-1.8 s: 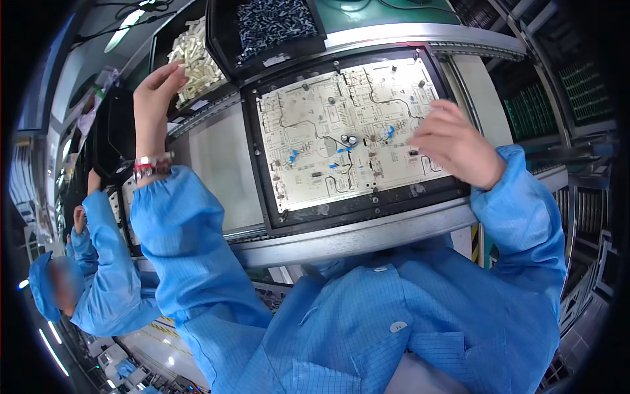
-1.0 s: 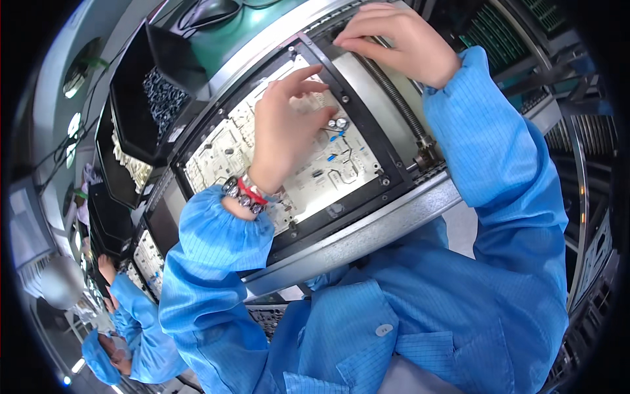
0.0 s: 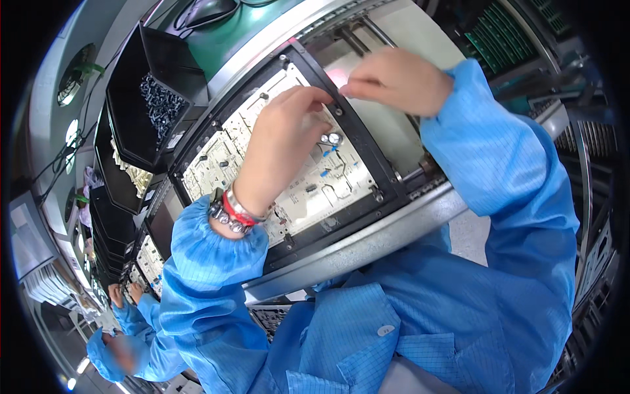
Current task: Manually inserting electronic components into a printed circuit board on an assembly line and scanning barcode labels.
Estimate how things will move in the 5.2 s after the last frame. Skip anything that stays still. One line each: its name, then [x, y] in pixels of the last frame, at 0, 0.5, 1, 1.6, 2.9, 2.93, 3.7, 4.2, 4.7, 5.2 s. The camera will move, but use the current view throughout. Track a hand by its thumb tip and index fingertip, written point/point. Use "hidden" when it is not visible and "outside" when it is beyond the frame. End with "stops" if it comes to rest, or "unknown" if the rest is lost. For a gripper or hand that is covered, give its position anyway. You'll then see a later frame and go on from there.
cream printed circuit board: [281, 160] [267, 207] [264, 144] [243, 208] stops
black board carrier frame: [285, 163] [273, 208] [270, 142] [247, 211] stops
black board carrier frame: hidden hidden [453, 384] [453, 384] [363, 389] [363, 381] [358, 337] [450, 260] [511, 71] [495, 67]
left hand: [319, 125]/[320, 102] [236, 291]/[213, 255] [331, 393]/outside [434, 383]/outside [392, 367]/[384, 378] [395, 359]/[386, 369] [361, 363]/[369, 355] [346, 379]/[343, 350] [417, 116]/[396, 104] [396, 111]/[379, 104]
right hand: [348, 96]/[360, 91] [342, 134]/[374, 128] [311, 73]/[366, 68] [258, 345]/[262, 332] [297, 351]/[314, 330] [302, 350]/[316, 331] [347, 309]/[343, 302] [530, 127]/[518, 102] [550, 59]/[541, 44] [539, 53]/[531, 38]

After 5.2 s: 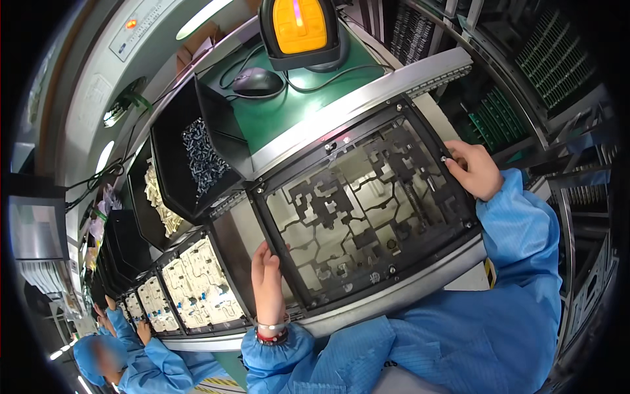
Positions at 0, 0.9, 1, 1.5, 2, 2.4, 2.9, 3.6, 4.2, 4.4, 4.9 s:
black board carrier frame: [364, 209] [312, 315] stops
cream printed circuit board: hidden [530, 306] [530, 306] [507, 320] [496, 323] [436, 208] [378, 137] [415, 168] [407, 233] [407, 234] [368, 256]
left hand: [270, 255]/[272, 242] [324, 288]/[286, 259] [329, 294]/[290, 267] [356, 292]/[328, 264] [280, 295]/[247, 269] [285, 328]/[255, 303] [294, 337]/[269, 310] [286, 330]/[261, 307] [282, 329]/[259, 308] [282, 330]/[260, 307] [315, 344]/[317, 326]
right hand: [449, 163]/[442, 147] [523, 309]/[520, 305] [524, 309]/[522, 305] [498, 335]/[501, 331] [486, 362]/[498, 337] [514, 295]/[518, 238] [466, 209]/[460, 169] [519, 222]/[496, 182] [485, 186]/[468, 164] [475, 184]/[462, 157] [465, 173]/[456, 152]

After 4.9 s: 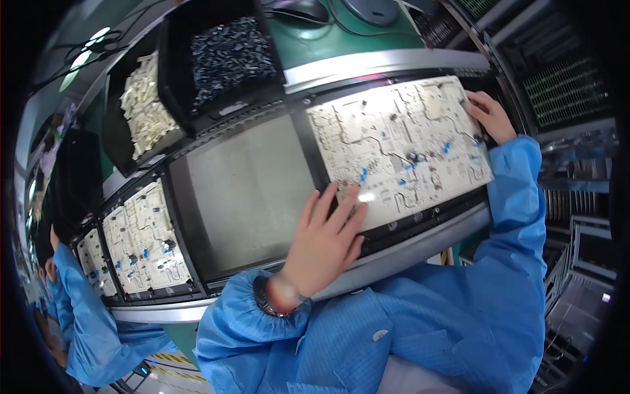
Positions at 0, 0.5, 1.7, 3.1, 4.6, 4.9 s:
cream printed circuit board: [402, 150] [394, 155] [382, 155] stops
left hand: [356, 243]/[367, 209] [348, 247]/[352, 210] [342, 227]/[329, 207] [303, 126]/[312, 115] [188, 91]/[187, 90] [199, 86]/[198, 78]
right hand: [467, 105]/[460, 92] [442, 225]/[431, 197] [484, 167]/[483, 156] [442, 81]/[444, 76] [368, 183]/[354, 177] [371, 188]/[363, 184]

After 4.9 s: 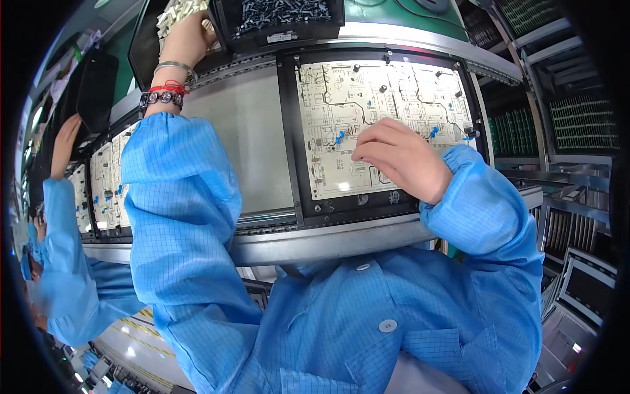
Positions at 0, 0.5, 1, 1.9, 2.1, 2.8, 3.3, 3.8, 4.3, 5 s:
small white connector: hidden [190, 26] [328, 86] hidden hidden hidden hidden hidden hidden hidden
small white connector: hidden hidden hidden hidden hidden hidden hidden [188, 20] [331, 70] hidden
left hand: [209, 31]/[210, 23] [183, 22]/[198, 17] [323, 95]/[335, 76] [371, 120]/[367, 111] [379, 120]/[378, 113] [186, 46]/[185, 40] [195, 43]/[190, 40] [179, 18]/[184, 10] [321, 71]/[335, 47] [430, 117]/[435, 89]
right hand: [367, 161]/[359, 155] [365, 165]/[360, 159] [383, 143]/[367, 127] outside outside [427, 159]/[429, 153] [426, 159]/[427, 151] [425, 159]/[427, 151] [446, 153]/[443, 138] [474, 120]/[469, 107]

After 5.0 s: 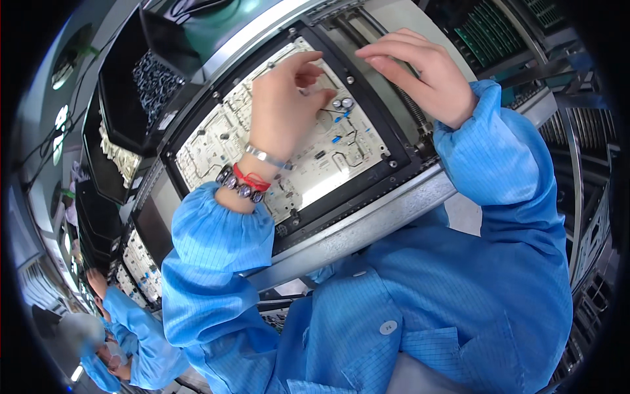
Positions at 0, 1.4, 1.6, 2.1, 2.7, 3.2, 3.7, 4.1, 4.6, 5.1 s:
black board carrier frame: [285, 148] [256, 169] [258, 176] [262, 172] [249, 158] stops
cream printed circuit board: [283, 145] [253, 163] [254, 172] [255, 167] [247, 154] stops
black board carrier frame: hidden hidden [303, 340] [358, 299] [395, 351] [467, 81] [448, 51] [453, 51] [472, 35] [472, 35]
cream printed circuit board: hidden hidden hidden hidden hidden hidden hidden hidden [557, 202] [534, 234]
left hand: [331, 94]/[319, 58] [191, 214]/[184, 173] [180, 307]/[163, 293] [300, 317]/[297, 316] outside [416, 206]/[298, 190] [373, 42]/[370, 36] [356, 55]/[353, 55] [394, 39]/[379, 21] [348, 23]/[348, 29]
right hand: [378, 64]/[364, 51] [352, 90]/[370, 91] [360, 91]/[371, 89] [364, 93]/[357, 82] [449, 300]/[408, 294] [546, 33]/[532, 34] [511, 7]/[506, 15] unknown

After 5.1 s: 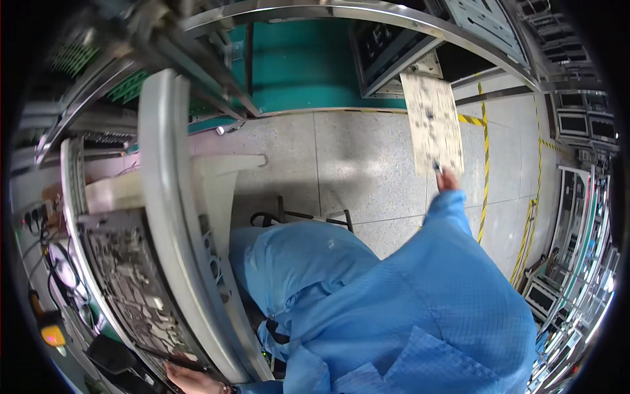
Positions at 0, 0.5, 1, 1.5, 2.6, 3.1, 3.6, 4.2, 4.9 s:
cream printed circuit board: [433, 123] [193, 144] [90, 227] [125, 210] [154, 268] [157, 271] [164, 281] stops
left hand: [168, 373]/[167, 363] [193, 371]/[174, 364] [206, 370]/[178, 367] [199, 376]/[171, 378] [214, 359]/[182, 357] [211, 355]/[184, 353] [210, 354]/[186, 350] [219, 366]/[196, 359] [222, 371]/[203, 365]
right hand: [442, 168]/[441, 167] [318, 186]/[258, 129] [90, 246]/[86, 234] [83, 197]/[86, 193] [89, 248]/[87, 233] [87, 239]/[82, 235] [147, 284]/[126, 293] [190, 316]/[176, 322] [119, 273]/[112, 278]

